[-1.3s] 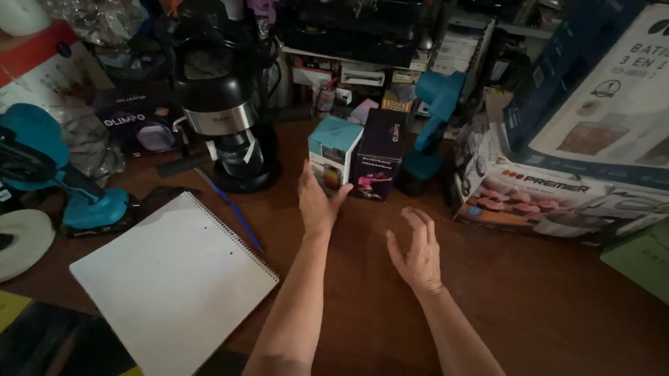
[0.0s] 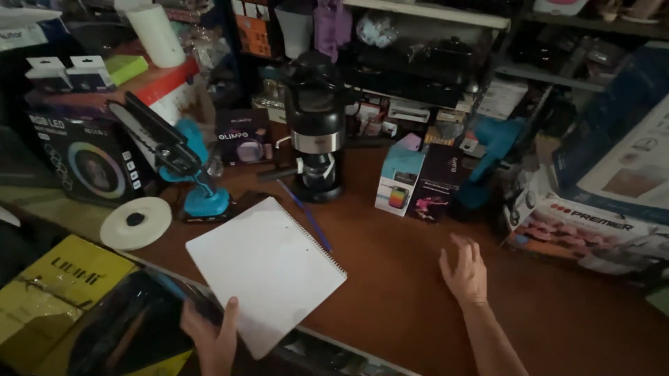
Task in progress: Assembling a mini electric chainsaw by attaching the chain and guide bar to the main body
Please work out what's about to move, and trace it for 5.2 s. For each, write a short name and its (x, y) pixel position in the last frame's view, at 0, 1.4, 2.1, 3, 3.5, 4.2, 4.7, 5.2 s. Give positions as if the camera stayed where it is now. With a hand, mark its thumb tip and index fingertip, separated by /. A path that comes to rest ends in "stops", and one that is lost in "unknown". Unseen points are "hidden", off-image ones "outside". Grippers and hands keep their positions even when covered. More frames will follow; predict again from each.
white spiral notebook: (266, 272) (532, 361) outside (618, 355) stops
printed instruction sheet: hidden (291, 275) (291, 275) (315, 262) stops
teal mini chainsaw with black guard: (178, 157) (178, 157) (178, 157) (178, 157) (188, 158) (196, 166) (300, 177) (246, 180)
left hand: (232, 301)/(188, 302) outside outside (333, 316)/(329, 279) (220, 191)/(195, 180) (230, 190)/(220, 205) (321, 208)/(295, 222) (273, 207)/(260, 206)
right hand: (444, 252)/(452, 235) outside outside (390, 333)/(403, 306) (383, 329)/(396, 305) (383, 325)/(393, 306) (386, 326)/(394, 308) (383, 327)/(389, 311)

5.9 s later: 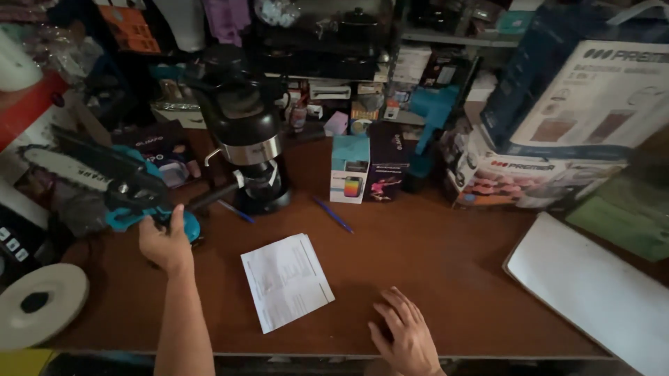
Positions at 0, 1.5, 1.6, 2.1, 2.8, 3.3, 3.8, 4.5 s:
dark purple Olimpo box: (387, 161) (387, 161) (387, 161) (383, 156) (390, 149) (382, 147) (362, 137) (327, 137)
left hand: (177, 205)/(161, 214) (371, 192)/(346, 169) (373, 188)/(347, 166) (362, 189)/(336, 169) (356, 196)/(329, 168) (356, 183)/(315, 168) (338, 182)/(318, 164) (343, 189)/(321, 176)
right hand: (372, 322)/(375, 306) (388, 215)/(425, 189) (384, 205)/(422, 183) (367, 188)/(401, 164) (373, 181)/(415, 160) (382, 177)/(409, 152) (382, 159)/(390, 139) (381, 162)/(386, 146)

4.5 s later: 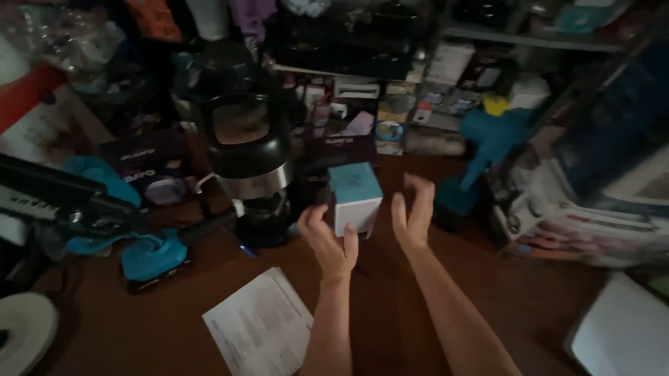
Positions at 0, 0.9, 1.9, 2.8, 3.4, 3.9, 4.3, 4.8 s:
teal mini chainsaw with white Spark bar: (488, 149) (486, 174) outside outside outside outside outside outside
left hand: (351, 225)/(325, 207) (460, 275)/(457, 267) outside/(488, 354) outside outside outside outside outside
right hand: (401, 193)/(408, 174) (454, 204)/(466, 193) outside/(535, 349) outside outside outside outside outside

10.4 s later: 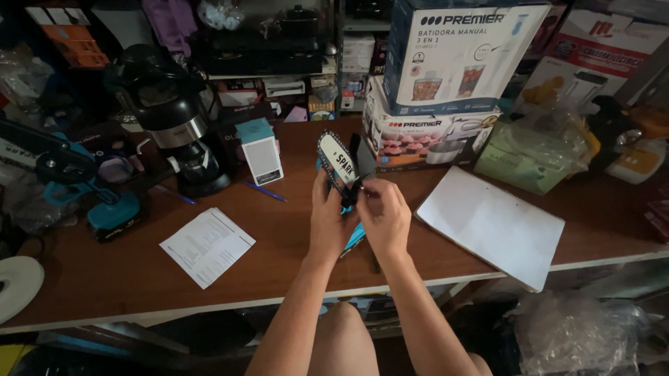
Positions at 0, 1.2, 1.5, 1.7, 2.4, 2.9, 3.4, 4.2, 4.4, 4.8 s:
black chainsaw side cover: (356, 191) (356, 191) (356, 191) (366, 192) (364, 192) (364, 191) (366, 192) (413, 217) (408, 222) (409, 225)
small metal nut: (362, 189) (396, 233) stops
left hand: (364, 198)/(348, 176) (363, 204)/(349, 180) (354, 203)/(351, 179) (349, 202)/(351, 178) (343, 198)/(349, 182) (344, 196)/(349, 182) (350, 193)/(350, 180) stops
right hand: (362, 191)/(365, 184) (387, 233)/(394, 211) (355, 217)/(392, 175) (346, 212)/(380, 174) (344, 210)/(380, 170) (341, 207)/(376, 171) (345, 207)/(379, 172) (401, 229)/(425, 201) (392, 233)/(413, 207) (392, 233)/(409, 211)

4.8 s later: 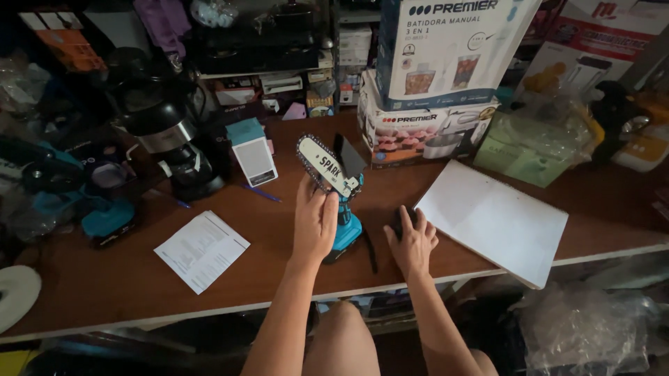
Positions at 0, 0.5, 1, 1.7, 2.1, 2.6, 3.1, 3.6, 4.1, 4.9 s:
left hand: (336, 195)/(335, 182) (336, 194)/(335, 178) (344, 181)/(331, 170) (345, 180)/(334, 185) (345, 179)/(333, 187) (341, 178)/(332, 186) (342, 175)/(329, 184) (343, 174)/(329, 182) (342, 171)/(326, 177) (352, 174)/(326, 176)
right hand: (385, 230)/(402, 207) (385, 228)/(403, 207) (385, 226)/(404, 207) (336, 161)/(347, 124) (352, 139)/(351, 135) (360, 124)/(351, 127) (352, 124)/(348, 126) (354, 125)/(351, 128) (350, 128)/(350, 129) (351, 130)/(350, 130)

